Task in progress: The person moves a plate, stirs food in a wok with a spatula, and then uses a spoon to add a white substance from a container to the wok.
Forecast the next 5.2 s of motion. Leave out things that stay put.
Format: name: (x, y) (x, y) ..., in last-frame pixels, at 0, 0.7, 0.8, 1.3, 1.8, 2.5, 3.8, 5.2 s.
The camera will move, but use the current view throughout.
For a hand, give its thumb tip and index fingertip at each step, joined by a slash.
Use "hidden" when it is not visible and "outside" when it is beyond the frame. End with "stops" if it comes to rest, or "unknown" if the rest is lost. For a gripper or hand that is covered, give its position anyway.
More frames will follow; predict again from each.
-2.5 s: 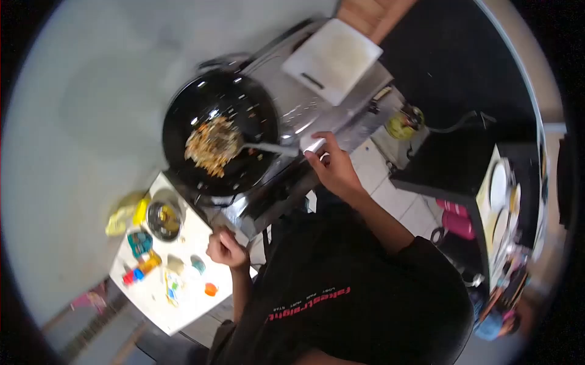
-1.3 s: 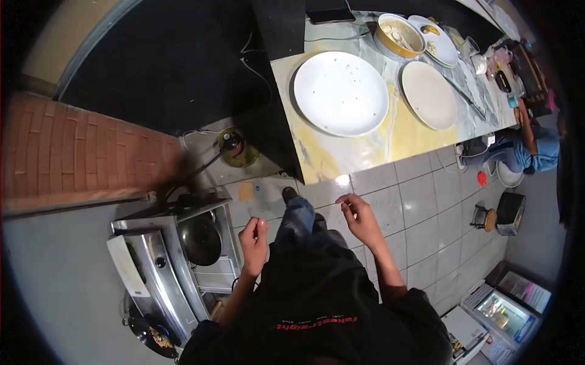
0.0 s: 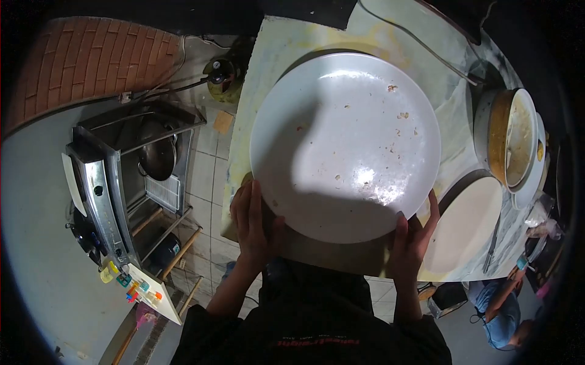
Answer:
large white plate: (345, 148) (346, 143) (346, 144) (344, 143) (341, 148) (203, 314) hidden hidden
left hand: (284, 214)/(253, 183) (284, 216)/(253, 181) (285, 216)/(253, 180) (283, 214)/(253, 178) (281, 214)/(256, 178) (167, 282)/(148, 266) (108, 287)/(109, 284) (101, 271)/(105, 271)
right hand: (404, 217)/(428, 194) (405, 216)/(428, 193) (406, 216)/(430, 194) (406, 217)/(431, 193) (406, 216)/(428, 193) (195, 300)/(198, 296) (90, 256)/(85, 252) (78, 248)/(79, 247)

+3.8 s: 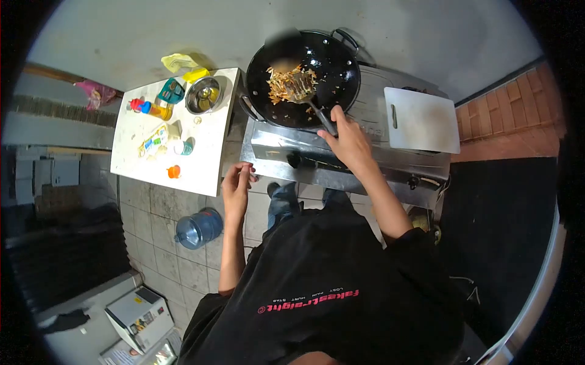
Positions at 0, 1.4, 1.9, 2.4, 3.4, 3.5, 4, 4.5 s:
slotted metal spatula: (311, 103) (299, 83) (316, 69) (295, 54) (275, 25) (279, 26) (273, 20) (301, 25)
left hand: (245, 166)/(251, 165) (250, 112)/(249, 121) (250, 111)/(248, 121) (250, 110)/(248, 119) (221, 107)/(218, 111) (210, 110)/(208, 116) (197, 125)/(200, 133) (201, 120)/(203, 130)
right hand: (326, 132)/(337, 120) (323, 74)/(322, 75) (336, 55)/(329, 55) (316, 40)/(305, 39) (312, 23)/(301, 17) (309, 21)/(301, 16) (309, 19)/(298, 14) (325, 26)/(322, 23)

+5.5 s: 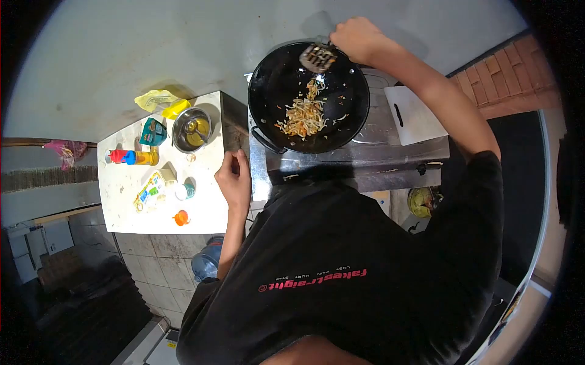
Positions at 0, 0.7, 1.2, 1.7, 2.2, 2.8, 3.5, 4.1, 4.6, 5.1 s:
slotted metal spatula: (326, 51) (350, 107) (316, 106) (317, 102) (319, 88) (284, 56) (297, 69) (297, 90) (312, 109) (344, 105)
left hand: (240, 151)/(242, 162) (257, 147)/(255, 154) (265, 139)/(265, 154) (264, 141)/(261, 153) (240, 142)/(238, 152) (233, 147)/(233, 158) (242, 148)/(241, 161) stops
right hand: (350, 48)/(342, 44) (358, 87)/(359, 82) (329, 102)/(333, 101) (339, 92)/(336, 90) (343, 78)/(339, 74) (312, 43)/(299, 42) (326, 54)/(320, 51) (329, 84)/(325, 76) (341, 104)/(336, 99) (357, 81)/(362, 78)

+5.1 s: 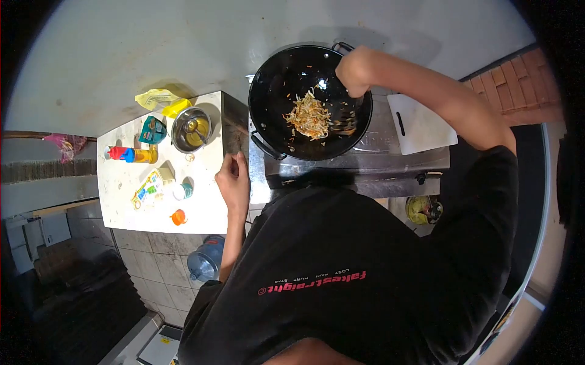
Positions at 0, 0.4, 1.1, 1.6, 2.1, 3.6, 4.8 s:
slotted metal spatula: (346, 114) (331, 125) (322, 132) (302, 112) (315, 95) (308, 50) (320, 103)
left hand: (240, 153)/(241, 165) (238, 154)/(239, 165) (237, 154)/(237, 165) (214, 163)/(213, 172) (215, 167)/(215, 176) (271, 148)/(268, 156) (279, 155)/(271, 166)
right hand: (361, 90)/(365, 87) (348, 113)/(345, 109) (335, 119)/(340, 118) (321, 113)/(324, 111) (348, 98)/(333, 91) (344, 44)/(325, 37) (338, 100)/(347, 99)

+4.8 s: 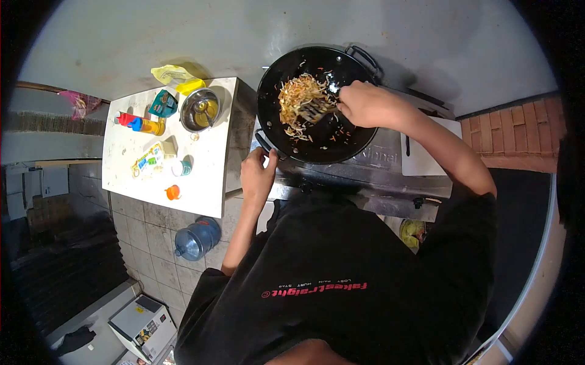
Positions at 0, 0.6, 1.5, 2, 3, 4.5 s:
slotted metal spatula: (324, 107) (321, 98) (335, 78) (295, 58) (321, 62) (368, 94)
left hand: (275, 151)/(266, 160) (275, 151)/(267, 159) (239, 150)/(238, 161) (270, 153)/(269, 162) unknown
right hand: (343, 106)/(352, 108) (333, 95)/(345, 103) (366, 69)/(359, 66) (339, 55)/(325, 48) (357, 69)/(355, 66) (398, 139)/(401, 124)

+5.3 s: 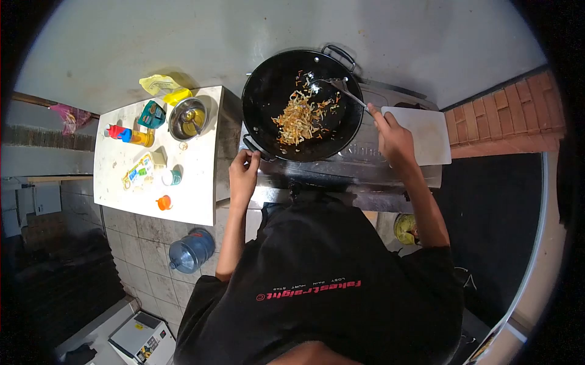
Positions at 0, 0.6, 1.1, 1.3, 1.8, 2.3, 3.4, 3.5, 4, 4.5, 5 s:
slotted metal spatula: (347, 92) (339, 76) (302, 82) (281, 60) (272, 68) (298, 115) (308, 114) (310, 110) (325, 126) (309, 106) (309, 72)
left hand: (259, 152)/(255, 160) (260, 152)/(256, 160) (259, 152)/(255, 160) (258, 152)/(255, 160) (259, 152)/(256, 160) (259, 152)/(256, 159) (212, 178)/(211, 175) (212, 178)/(210, 175) (263, 168)/(252, 149) (260, 164)/(250, 147) (238, 163)/(229, 152)
right hand: (383, 132)/(371, 105) (374, 107)/(368, 88) (330, 74)/(322, 67) (309, 57)/(299, 50) (299, 61)/(288, 53) (332, 109)/(327, 101) (337, 118)/(333, 113) (340, 101)/(338, 100) (341, 121)/(350, 110) (339, 113)/(338, 111) (338, 69)/(330, 65)

